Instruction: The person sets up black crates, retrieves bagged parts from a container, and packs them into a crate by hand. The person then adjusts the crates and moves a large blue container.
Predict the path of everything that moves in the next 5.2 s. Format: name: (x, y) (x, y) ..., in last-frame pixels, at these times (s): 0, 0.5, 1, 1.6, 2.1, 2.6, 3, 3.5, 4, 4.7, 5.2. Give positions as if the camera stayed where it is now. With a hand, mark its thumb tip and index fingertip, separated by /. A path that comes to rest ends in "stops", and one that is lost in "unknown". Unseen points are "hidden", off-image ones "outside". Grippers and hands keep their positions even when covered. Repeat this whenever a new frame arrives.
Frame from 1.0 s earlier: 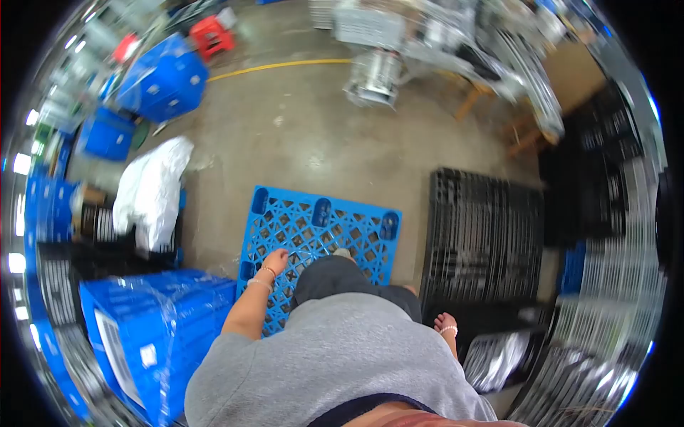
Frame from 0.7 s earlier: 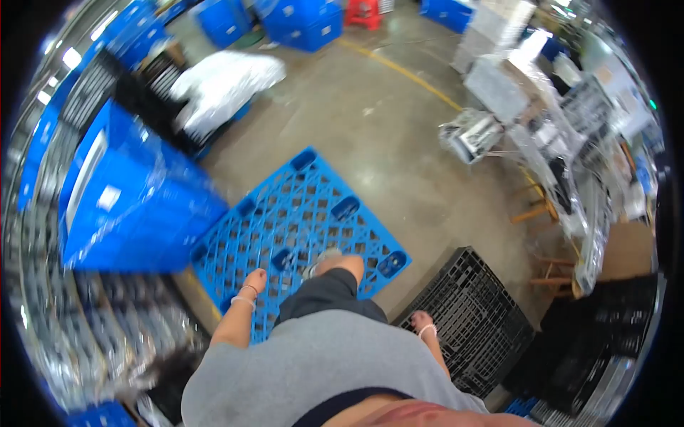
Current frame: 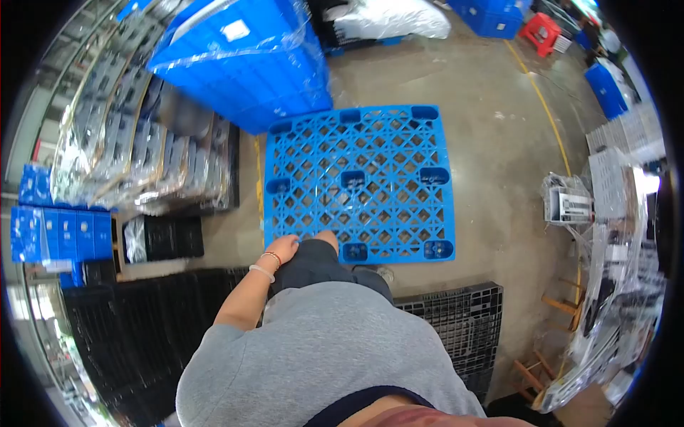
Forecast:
left hand: (295, 242)/(296, 238) (268, 305)/(269, 305) (272, 343)/(272, 341) (239, 318)/(241, 317) (199, 314)/(203, 316) (170, 279)/(172, 277) (164, 223)/(167, 221) (170, 174)/(174, 173) (179, 173)/(184, 172) (189, 166)/(193, 164) (215, 154)/(220, 152)
right hand: (416, 314)/(411, 318) (419, 289)/(417, 290) (429, 291)/(427, 293) (391, 281)/(391, 283) (291, 282)/(300, 281) (271, 251)/(277, 252) (222, 210)/(226, 207) (224, 255)/(229, 257) (204, 258)/(209, 259) (241, 243)/(245, 246) (265, 266)/(268, 268)

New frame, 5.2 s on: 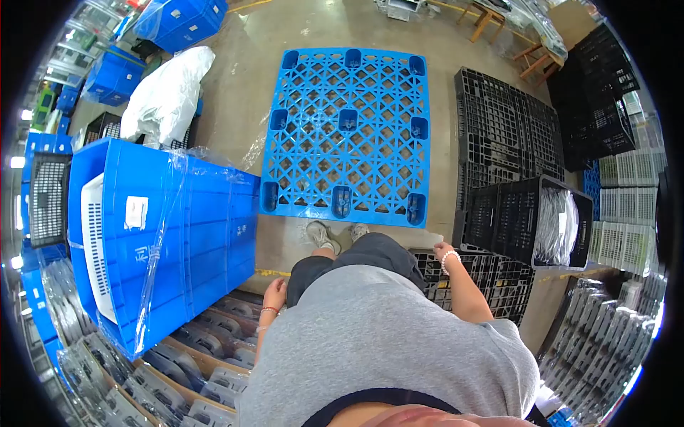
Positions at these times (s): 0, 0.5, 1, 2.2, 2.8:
large blue plastic container: (160, 235) (160, 235) (160, 235) (159, 230) (180, 251)
left hand: (285, 284)/(283, 279) (263, 282)/(261, 277) (145, 325)/(138, 322) (118, 303)/(114, 306) (122, 306)/(117, 306)
right hand: (436, 250)/(436, 248) (423, 256)/(424, 256) (277, 174)/(279, 173) (103, 144)/(102, 143) (101, 140)/(100, 139)

